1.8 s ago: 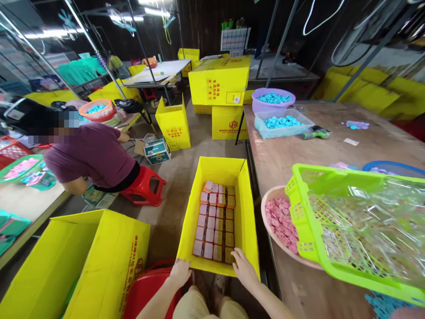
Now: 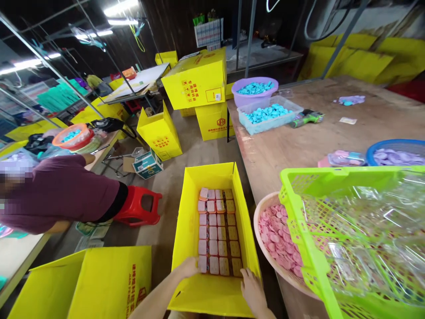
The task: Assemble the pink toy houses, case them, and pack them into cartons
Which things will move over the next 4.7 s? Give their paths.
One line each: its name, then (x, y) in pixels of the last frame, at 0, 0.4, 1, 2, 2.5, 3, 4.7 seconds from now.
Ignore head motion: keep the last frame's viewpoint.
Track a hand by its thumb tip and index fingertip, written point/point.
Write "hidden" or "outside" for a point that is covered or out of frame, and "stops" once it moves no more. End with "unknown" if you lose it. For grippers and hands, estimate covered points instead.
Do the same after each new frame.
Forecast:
pink and lilac cased toy house: hidden (203, 190) (205, 190) (224, 237) outside hidden outside
pink and lilac cased toy house: hidden (210, 201) (211, 200) (264, 293) outside hidden outside
left hand: (202, 270)/(202, 260) (206, 204)/(202, 199) (209, 194)/(204, 187) (227, 234)/(232, 225) outside (234, 260)/(238, 250) (256, 313)/(283, 305)
right hand: (247, 280)/(240, 270) (224, 237)/(224, 233) (209, 208)/(213, 200) (250, 316)/(279, 305) outside unknown

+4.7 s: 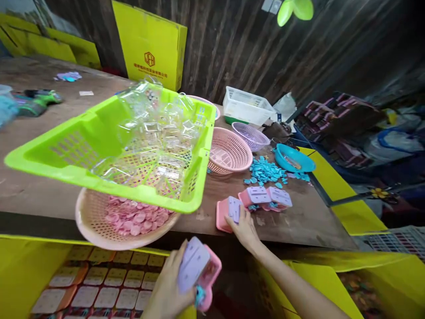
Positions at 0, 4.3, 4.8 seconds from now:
pink and lilac cased toy house: (228, 214) (245, 192) (245, 192)
pink and lilac cased toy house: (199, 270) (222, 189) (222, 189)
pink and lilac cased toy house: hidden (242, 259) (282, 218)
left hand: (196, 273)/(192, 235) (243, 280)/(244, 234) (279, 226)/(278, 211)

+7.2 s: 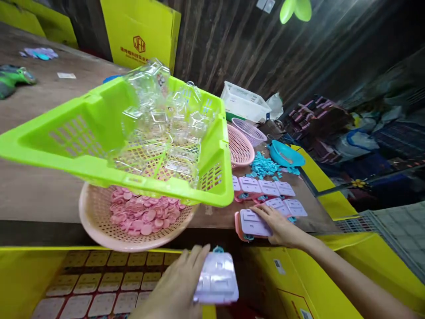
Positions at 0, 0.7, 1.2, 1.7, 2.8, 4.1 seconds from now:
pink and lilac cased toy house: (252, 223) (257, 206) (262, 205) stops
pink and lilac cased toy house: (216, 277) (237, 203) stops
pink and lilac cased toy house: hidden hidden hidden (167, 258) (172, 256) (241, 191)
pink and lilac cased toy house: hidden hidden hidden (166, 277) (168, 277) (206, 277)
left hand: (191, 297)/(211, 249) (237, 215)/(237, 191) (160, 286)/(150, 280) (166, 277)/(165, 281) (172, 270)/(166, 282) (205, 296)/(191, 263)
right hand: (269, 236)/(249, 209) (259, 214)/(257, 192) (182, 289)/(173, 270) (170, 261)/(168, 250) (173, 258)/(169, 251) (246, 198)/(244, 175)

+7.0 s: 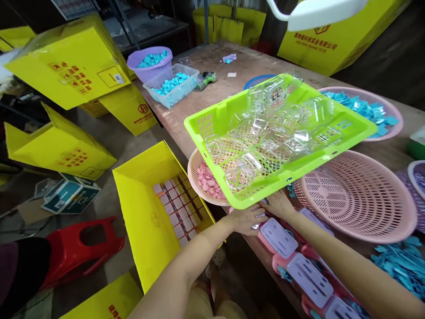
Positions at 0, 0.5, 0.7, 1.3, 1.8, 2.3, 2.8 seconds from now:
pink and lilac cased toy house: (265, 201) (269, 201) (270, 200) (276, 199) stops
left hand: (261, 232)/(267, 219) (259, 232)/(266, 220) (258, 231)/(268, 218) (269, 236)/(272, 215) (271, 237)/(275, 218) (286, 239)/(299, 222) (309, 243)/(317, 230)
right hand: (257, 200)/(258, 194) (258, 199)/(257, 195) (256, 199)/(256, 193) (276, 203)/(278, 191) (286, 235)/(289, 224) outside/(388, 318) (316, 276)/(330, 266)

